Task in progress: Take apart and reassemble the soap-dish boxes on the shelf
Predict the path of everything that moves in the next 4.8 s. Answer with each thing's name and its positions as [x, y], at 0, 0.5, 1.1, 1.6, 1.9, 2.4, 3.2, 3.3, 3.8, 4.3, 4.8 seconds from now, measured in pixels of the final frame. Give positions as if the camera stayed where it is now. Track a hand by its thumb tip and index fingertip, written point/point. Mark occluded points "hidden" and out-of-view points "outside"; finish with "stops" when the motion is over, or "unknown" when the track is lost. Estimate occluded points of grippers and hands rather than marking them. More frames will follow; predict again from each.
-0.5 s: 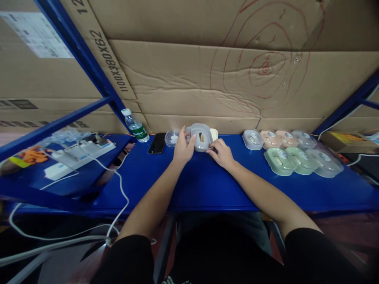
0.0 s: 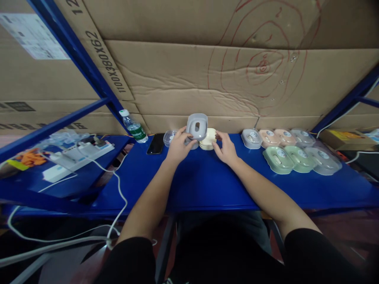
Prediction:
gray soap dish body: [197, 127] [190, 132] stops
gray soap dish body: [252, 140] [252, 140] [252, 140] [252, 140] [252, 140] [250, 137] [238, 140] [238, 140] [237, 146] stops
clear soap dish lid: [252, 136] [252, 136] [252, 136] [252, 136] [252, 136] [251, 133] [238, 137] [238, 137] [239, 140] [232, 138] [192, 117]
left hand: [196, 141]/[193, 138] [189, 142]/[187, 137] [188, 143]/[185, 139] [187, 143]/[184, 138] [188, 142]/[183, 135] [188, 143]/[183, 134] [193, 142]/[188, 133] [193, 142]/[188, 133] [193, 142]/[188, 133] [213, 155]/[216, 145] [189, 136]/[187, 135]
right hand: [214, 143]/[214, 133] [216, 142]/[216, 132] [216, 143]/[216, 133] [215, 143]/[216, 133] [219, 140]/[220, 130] [237, 141]/[245, 131] [235, 144]/[241, 131] [235, 143]/[241, 129] [237, 138]/[240, 129] [241, 127]/[240, 130] [237, 130]/[234, 127]

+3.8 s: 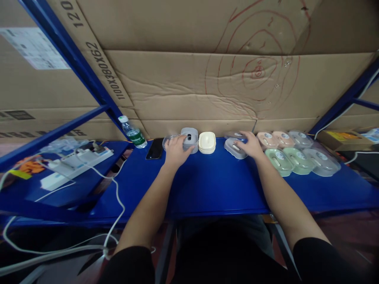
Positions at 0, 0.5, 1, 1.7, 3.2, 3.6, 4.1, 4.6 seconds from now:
gray soap dish body: [236, 149] [235, 149] [235, 149] [236, 148] [214, 144] [219, 144] [224, 139] [232, 133]
clear soap dish lid: [237, 144] [231, 142] [191, 122] [171, 140] stops
cream soap dish tray: hidden hidden hidden hidden [209, 145] [212, 144] [206, 140] [192, 127]
left hand: [192, 146]/[187, 137] [212, 159]/[215, 149] [188, 141]/[186, 139] [177, 146]/[173, 145] [220, 160]/[214, 141] [217, 159]/[211, 139] [204, 150]/[208, 139] [188, 138]/[191, 136]
right hand: [236, 141]/[239, 133] [240, 131]/[239, 134] [235, 133]/[233, 131] [233, 145]/[238, 135] [218, 151]/[218, 135] [223, 146]/[220, 134] [232, 137]/[220, 136] [239, 133]/[229, 131]

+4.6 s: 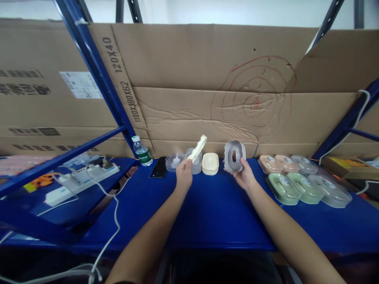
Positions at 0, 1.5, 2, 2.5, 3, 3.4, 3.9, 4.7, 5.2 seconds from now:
gray soap dish body: [235, 156] [231, 161] [228, 160] [193, 147] [194, 154] stops
cream soap dish tray: [197, 149] [210, 161] [211, 160] [211, 160] [212, 163] stops
left hand: [193, 159]/[196, 156] [211, 171]/[210, 167] [225, 178]/[224, 170] [197, 161]/[199, 158] [197, 162]/[195, 160] [197, 162]/[196, 160] [198, 165]/[197, 162] [199, 164]/[197, 160] [200, 163]/[196, 158]
right hand: [241, 156]/[232, 153] [236, 162]/[230, 158] [229, 165]/[224, 159] [220, 169]/[222, 157] [216, 175]/[217, 160] [215, 178]/[215, 162] stops

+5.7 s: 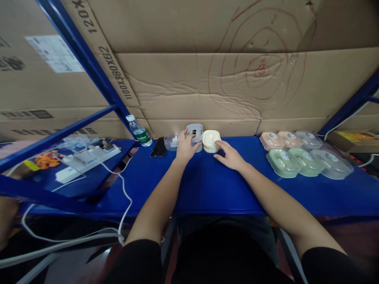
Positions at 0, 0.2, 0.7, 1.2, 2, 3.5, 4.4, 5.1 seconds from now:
pink soap dish body: [272, 142] [272, 142] [272, 142] [272, 142] [269, 139] [236, 153] [231, 154] [227, 155]
clear soap dish lid: [272, 138] [272, 138] [272, 138] [272, 138] [269, 136] [223, 132] [173, 140] [171, 141]
left hand: [199, 144]/[195, 137] [199, 143]/[194, 134] [200, 143]/[191, 132] [169, 131]/[169, 132] [188, 135]/[186, 133] [221, 152]/[223, 149] [173, 139]/[173, 138] [214, 152]/[213, 144]
right hand: [215, 155]/[213, 142] [215, 156]/[213, 143] [229, 141]/[231, 132] [215, 149]/[217, 138] [247, 143]/[256, 136] [226, 137]/[224, 125] [225, 150]/[230, 143] [221, 163]/[222, 145]

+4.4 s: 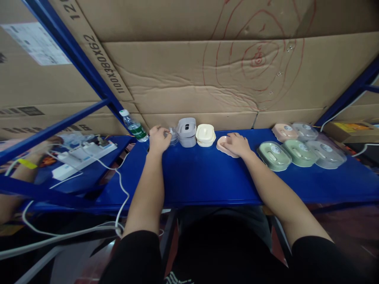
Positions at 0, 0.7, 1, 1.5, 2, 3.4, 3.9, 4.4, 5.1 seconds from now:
pink soap dish body: [228, 147] [224, 148] [219, 146] [217, 146] [216, 144] [201, 113] [186, 121] stops
cream soap dish tray: hidden hidden hidden [224, 157] [219, 157] [214, 161] [213, 161] [210, 158] [211, 128]
left hand: [169, 133]/[169, 132] [210, 145]/[209, 137] [217, 152]/[216, 138] [215, 150]/[212, 133] [213, 162]/[214, 134] [197, 132]/[199, 131] [183, 130]/[184, 127] [184, 130]/[184, 126] [191, 133]/[183, 122]
right hand: [222, 143]/[227, 136] [218, 157]/[219, 138] [216, 154]/[214, 133] [216, 152]/[212, 132] [217, 152]/[212, 134] [216, 139]/[212, 129] [211, 162]/[206, 149] [221, 169]/[212, 153] [224, 124]/[218, 138]

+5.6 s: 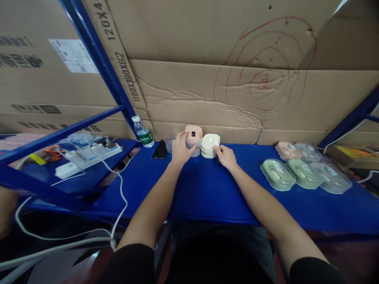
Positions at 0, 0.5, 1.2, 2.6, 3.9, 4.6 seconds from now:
green soap dish body: [278, 175] [278, 175] [275, 174] [225, 171] [224, 170] [225, 166]
clear soap dish lid: [278, 170] [278, 170] [276, 169] [228, 154] [172, 141] [176, 142]
left hand: [197, 145]/[190, 133] [196, 144]/[188, 132] [198, 144]/[189, 131] [226, 168]/[229, 155] [174, 141]/[167, 134] [225, 177]/[225, 164]
right hand: [215, 146]/[219, 155] [213, 150]/[217, 143] [248, 152]/[257, 144] [235, 149]/[234, 146] [230, 162]/[230, 149] [229, 173]/[226, 159]

